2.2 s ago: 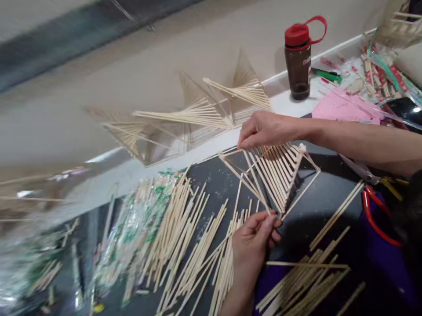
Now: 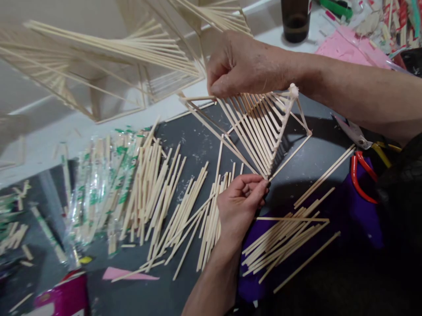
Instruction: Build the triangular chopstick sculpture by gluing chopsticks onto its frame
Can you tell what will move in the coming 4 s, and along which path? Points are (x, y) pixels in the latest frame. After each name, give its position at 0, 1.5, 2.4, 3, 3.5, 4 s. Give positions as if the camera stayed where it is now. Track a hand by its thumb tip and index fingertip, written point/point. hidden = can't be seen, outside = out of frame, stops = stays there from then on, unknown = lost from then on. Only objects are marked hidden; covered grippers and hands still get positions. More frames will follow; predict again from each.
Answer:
wooden chopstick: (241, 138) (242, 142) (244, 141) (246, 138) (247, 137) (250, 146)
right hand: (223, 94)/(217, 100) (222, 91)/(220, 104) (206, 48)/(221, 65) (348, 86)/(344, 93) (396, 90)/(387, 92) unknown

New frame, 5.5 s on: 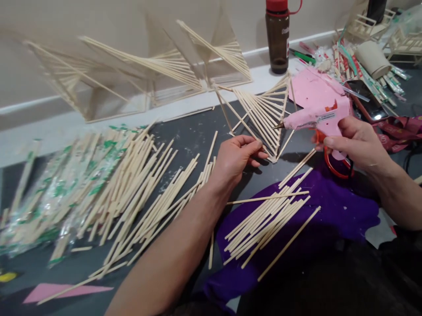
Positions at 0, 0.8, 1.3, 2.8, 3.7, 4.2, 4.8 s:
pink hot glue gun: (320, 118) (319, 133) (317, 132) (313, 138) (315, 136) stops
wooden chopstick: (252, 120) (259, 114) stops
left hand: (263, 142)/(261, 145) (279, 135)/(273, 138) stops
right hand: (321, 142)/(324, 135) (322, 153)/(315, 138) (323, 152)/(317, 137) (320, 156)/(316, 148) (320, 154)/(317, 146) (321, 154)/(319, 147) (320, 154)/(321, 149)

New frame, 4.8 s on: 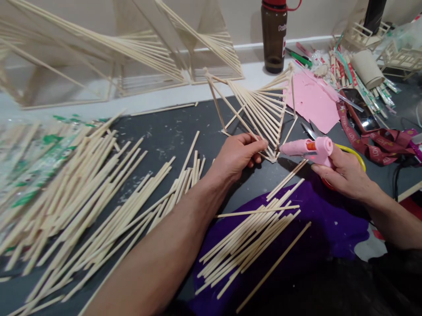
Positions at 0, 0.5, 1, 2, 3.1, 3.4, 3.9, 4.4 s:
left hand: (269, 144)/(264, 147) (267, 143)/(265, 147) (267, 143)/(265, 147) (275, 154)/(272, 152) (277, 152)/(271, 154) stops

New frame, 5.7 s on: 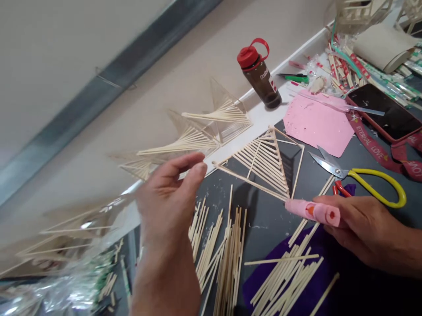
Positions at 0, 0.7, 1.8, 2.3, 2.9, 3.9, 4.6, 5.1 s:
pink hot glue gun: (314, 212) (313, 207) (320, 193) (320, 196) (326, 194) (344, 141) (350, 142) (348, 128)
wooden chopstick: (230, 205) (230, 205) (230, 205) (230, 205) (230, 205) (230, 205) (231, 205) (158, 195)
right hand: (331, 225)/(308, 205) (330, 220)/(308, 201) (334, 208)/(316, 191) (334, 210)/(317, 193) (332, 214)/(322, 197) (362, 160)/(355, 158) (355, 157)/(357, 157) (346, 129)/(351, 132)

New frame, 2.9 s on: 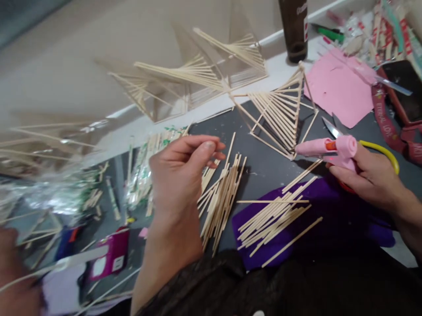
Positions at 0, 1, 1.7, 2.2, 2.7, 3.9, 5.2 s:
pink hot glue gun: (331, 149) (365, 102) (367, 107) (367, 99) hidden (355, 104) (355, 104)
wooden chopstick: (230, 150) (230, 150) (226, 150) (168, 85) (235, 109) (265, 159) (263, 166)
left hand: (214, 144)/(215, 140) (193, 204)/(195, 201) (226, 156)/(220, 160) (210, 116)/(199, 109) (252, 126)/(250, 125) (253, 172)/(257, 167) (182, 176)/(204, 193)
right hand: (331, 168)/(326, 152) (375, 124)/(369, 122) (367, 123)/(369, 124) (365, 99)/(368, 103) unknown

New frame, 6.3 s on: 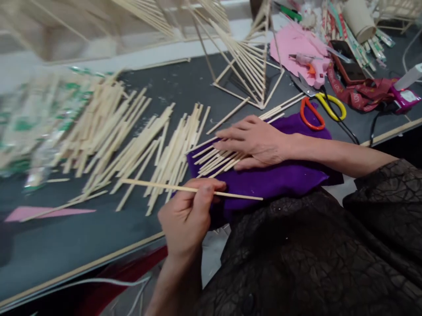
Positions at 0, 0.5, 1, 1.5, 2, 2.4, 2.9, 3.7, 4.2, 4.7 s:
long wooden chopstick: (193, 190) (199, 182) (162, 180) (122, 178) (117, 141) (186, 155) (167, 100) (239, 42) outside (227, 24)
bunch of wooden chopsticks: (223, 154) (224, 150) (231, 149) stops
left hand: (209, 182)/(221, 189) (197, 173)/(209, 181) unknown
right hand: (231, 166)/(215, 146) (230, 165)/(214, 149) (233, 162)/(217, 148) (234, 162)/(219, 148) (232, 162)/(217, 149) (229, 162)/(215, 144) (226, 138)/(216, 137) outside outside outside

